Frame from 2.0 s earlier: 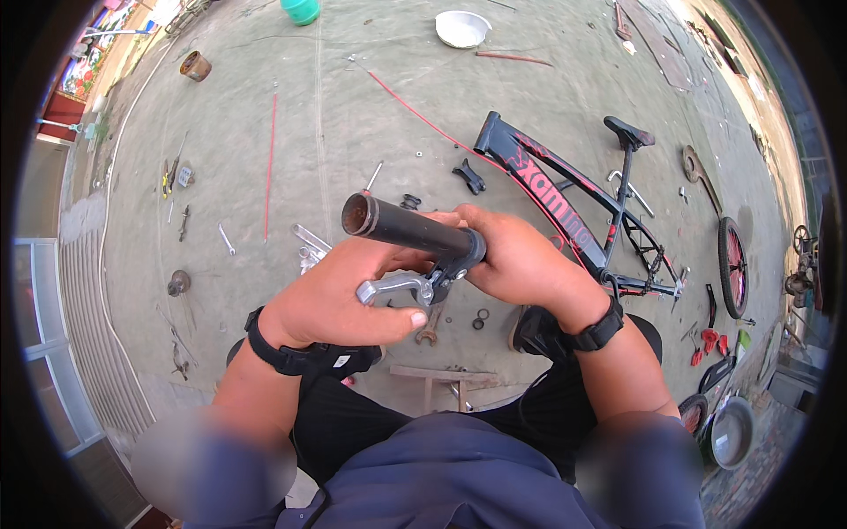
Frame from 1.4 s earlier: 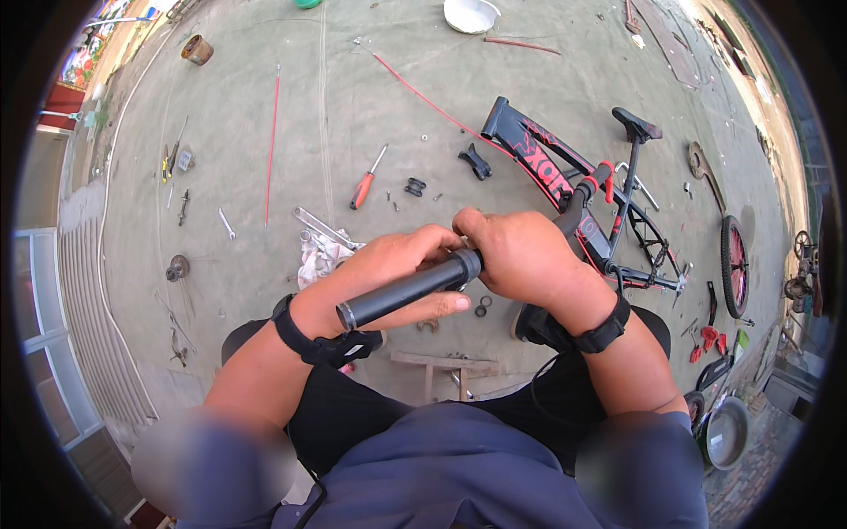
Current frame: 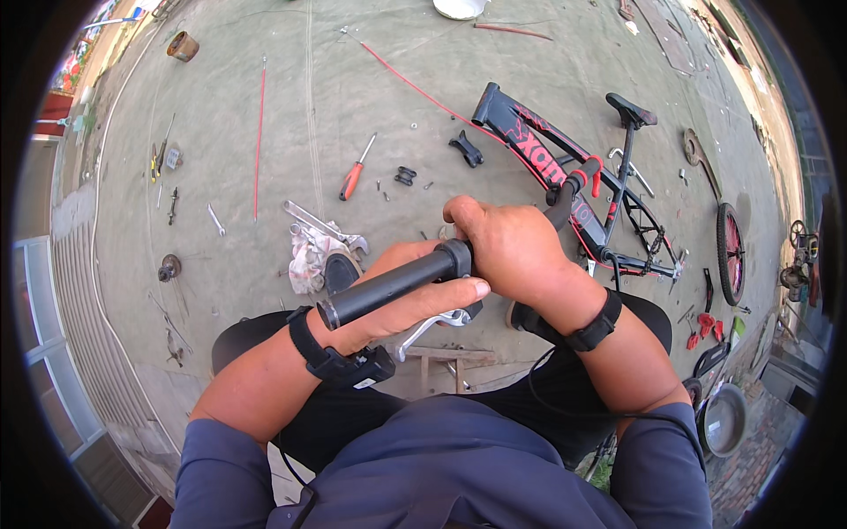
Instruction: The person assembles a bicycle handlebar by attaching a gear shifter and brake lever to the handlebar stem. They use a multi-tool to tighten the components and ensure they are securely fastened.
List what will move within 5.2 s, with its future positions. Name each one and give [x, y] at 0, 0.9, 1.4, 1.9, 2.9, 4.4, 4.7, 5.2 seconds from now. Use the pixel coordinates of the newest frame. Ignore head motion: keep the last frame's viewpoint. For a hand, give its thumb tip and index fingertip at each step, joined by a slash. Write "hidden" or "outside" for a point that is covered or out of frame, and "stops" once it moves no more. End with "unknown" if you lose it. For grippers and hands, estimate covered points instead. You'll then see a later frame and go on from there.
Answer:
black handlebar with red bar end: [483, 249] [477, 242] [496, 227] [498, 220] [518, 208] [593, 156] [557, 161] [542, 164]
black and silver brake lever: [457, 304] [456, 303] [416, 301] [397, 299] [412, 273] [351, 235] [353, 230] [341, 222]
left hand: [485, 287]/[469, 290] [475, 286]/[458, 286] [430, 298]/[420, 283] [407, 289]/[403, 272] [423, 293]/[415, 274] [352, 256]/[353, 222] [357, 259]/[360, 218] [337, 246]/[344, 201]
right hand: [463, 245]/[460, 220] [474, 249]/[463, 230] [499, 235]/[486, 223] [506, 227]/[497, 219] [528, 209]/[512, 202] [575, 157]/[568, 144] [558, 165]/[549, 148] [545, 172]/[540, 162]

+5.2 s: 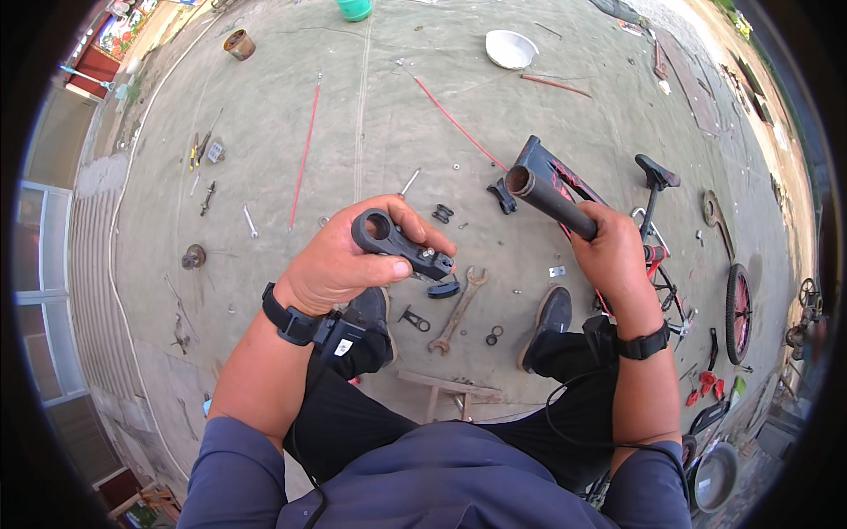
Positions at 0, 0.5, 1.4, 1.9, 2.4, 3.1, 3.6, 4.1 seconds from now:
black handlebar with red bar end: [577, 221] [586, 219] [672, 215] [633, 257] [630, 242] [635, 236] [640, 231] [655, 248]
black and silver brake lever: [405, 249] [401, 262] [386, 213] [415, 214] [437, 181] [453, 194] stops
black folding hex key multi-tool: [443, 290] [443, 290] [443, 290] [443, 290] [443, 290] [453, 290] [452, 294] [453, 233]
left hand: [408, 270]/[415, 232] [396, 283]/[415, 241] [383, 214]/[372, 206] [405, 215]/[403, 211] [420, 194]/[414, 193] [446, 305]/[440, 288] [438, 306]/[440, 297] [452, 241]/[453, 239]
right hand: [579, 228]/[575, 219] [582, 233]/[576, 216] [633, 203]/[624, 195] [677, 207]/[673, 202] [675, 193]/[671, 193] [678, 187]/[671, 171] [685, 183]/[673, 154] [717, 201]/[709, 175]

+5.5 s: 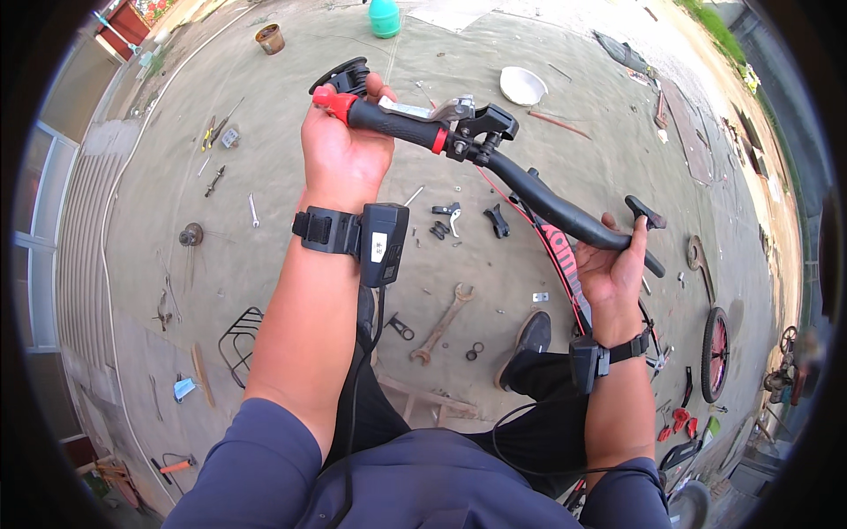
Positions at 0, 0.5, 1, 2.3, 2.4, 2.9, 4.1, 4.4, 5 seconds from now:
black handlebar with red bar end: [569, 218] [455, 244] [490, 282] [525, 271] [529, 272] [532, 272] [563, 229] [567, 247] [577, 282]
black folding hex key multi-tool: [344, 78] [313, 68] [350, 68] [362, 112] [363, 113] [361, 115] [373, 134] [391, 158] [400, 162]
left hand: [325, 90]/[361, 75] [313, 60]/[337, 63] [358, 60]/[371, 65] [354, 93]/[359, 98] [353, 92]/[360, 102] [344, 93]/[364, 103] [358, 105]/[381, 114] [397, 128]/[405, 131] [407, 142]/[410, 142]
right hand: [643, 215]/[605, 216] [475, 256]/[506, 228] [482, 240]/[476, 205] [531, 219]/[527, 200] [550, 215]/[532, 202] [586, 206]/[525, 206] [544, 234]/[563, 174] [551, 246]/[554, 193] [566, 261]/[551, 214]

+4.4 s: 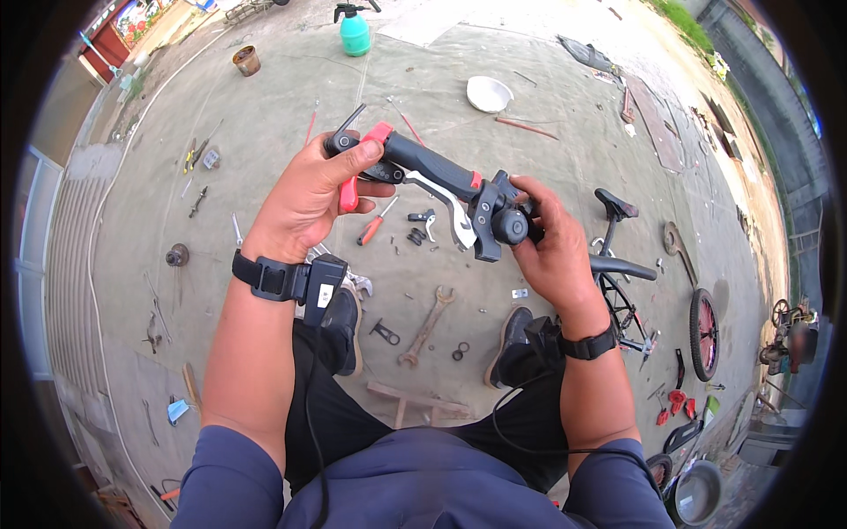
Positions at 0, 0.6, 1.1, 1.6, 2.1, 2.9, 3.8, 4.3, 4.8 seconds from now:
black handlebar with red bar end: [529, 227] [541, 257] [541, 260] [539, 259] [539, 260] [531, 249] [530, 246] [542, 232] [540, 220]
black folding hex key multi-tool: [364, 159] [370, 161] [369, 161] [368, 161] [367, 161] [370, 167] [373, 167] [363, 173] [392, 192]
left hand: [367, 134]/[375, 138] [377, 145]/[380, 147] [378, 148]/[380, 148] [374, 147]/[376, 151] [375, 146]/[377, 149] [376, 148]/[382, 152] [386, 154]/[382, 159] [359, 142]/[364, 154] [408, 209]/[393, 170]
right hand: [517, 232]/[513, 182] [528, 240]/[510, 199] [542, 213]/[515, 206] [536, 215]/[514, 200] [540, 216]/[513, 203] [487, 266]/[508, 214] [494, 260]/[512, 218] [516, 245]/[526, 188] [505, 248]/[536, 165]

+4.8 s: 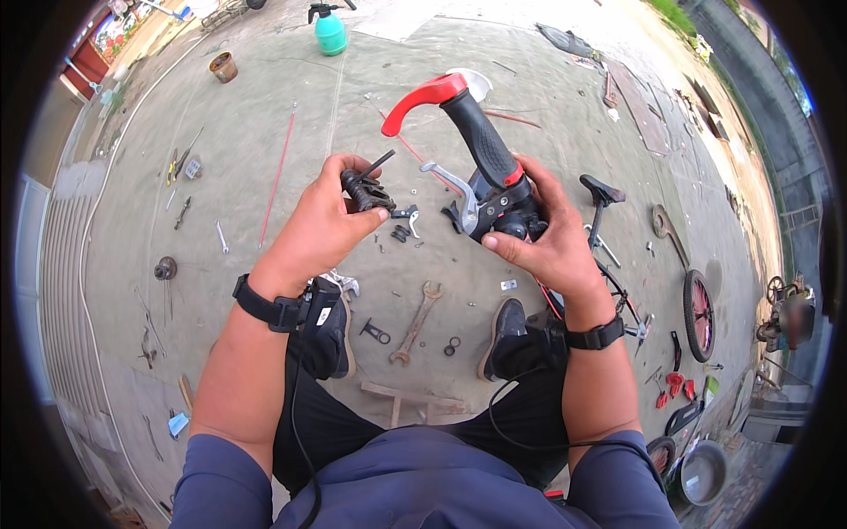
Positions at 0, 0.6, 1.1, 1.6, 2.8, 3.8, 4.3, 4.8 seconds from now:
black handlebar with red bar end: [519, 212] [532, 221] [536, 224] [526, 235] [529, 236] [517, 245] [513, 256] [506, 255]
black folding hex key multi-tool: [367, 192] [359, 180] [349, 183] [358, 219] [429, 236] [400, 213] [384, 187] [387, 201]
left hand: [384, 209]/[367, 170] [387, 191]/[357, 155] [373, 180]/[348, 152] [379, 205]/[382, 168] [480, 261]/[434, 179] [382, 170]/[405, 158] [398, 176]/[402, 128] [449, 229]/[395, 116]
right hand: [485, 242]/[513, 156] [529, 198]/[516, 175] [536, 217]/[514, 197] [535, 252]/[510, 220] [552, 234]/[488, 271] [544, 204]/[471, 214] [541, 212]/[482, 248] [514, 235]/[469, 280]

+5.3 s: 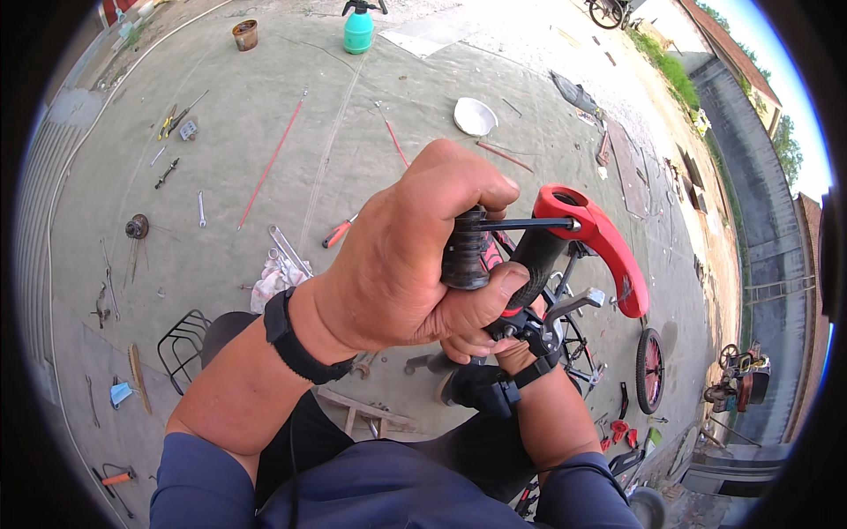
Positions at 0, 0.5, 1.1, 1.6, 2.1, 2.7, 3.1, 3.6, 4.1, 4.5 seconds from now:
black handlebar with red bar end: [519, 294] [527, 279] [513, 281] [488, 295] [490, 301] [488, 278] [481, 266] [493, 266] [493, 267] [499, 272]
black folding hex key multi-tool: [466, 249] [435, 217] [443, 227] [447, 221] [447, 221] [436, 212] [419, 209] [439, 229] [448, 248] [462, 254]
left hand: [507, 275]/[511, 185] [415, 154]/[445, 162] [444, 226]/[443, 174] [447, 222]/[445, 163] [464, 250]/[442, 181] [455, 232]/[428, 173] [441, 227]/[418, 169] [441, 252]/[434, 184] [447, 270]/[439, 205] [452, 273]/[453, 204]
right hand: [517, 282]/[477, 312] [552, 256]/[504, 255] [553, 255]/[479, 226] [515, 259]/[462, 217] [519, 261]/[465, 220] [517, 250]/[466, 226] [514, 235]/[484, 218] [500, 260]/[480, 246] [473, 263]/[477, 257] [466, 266]/[469, 239]

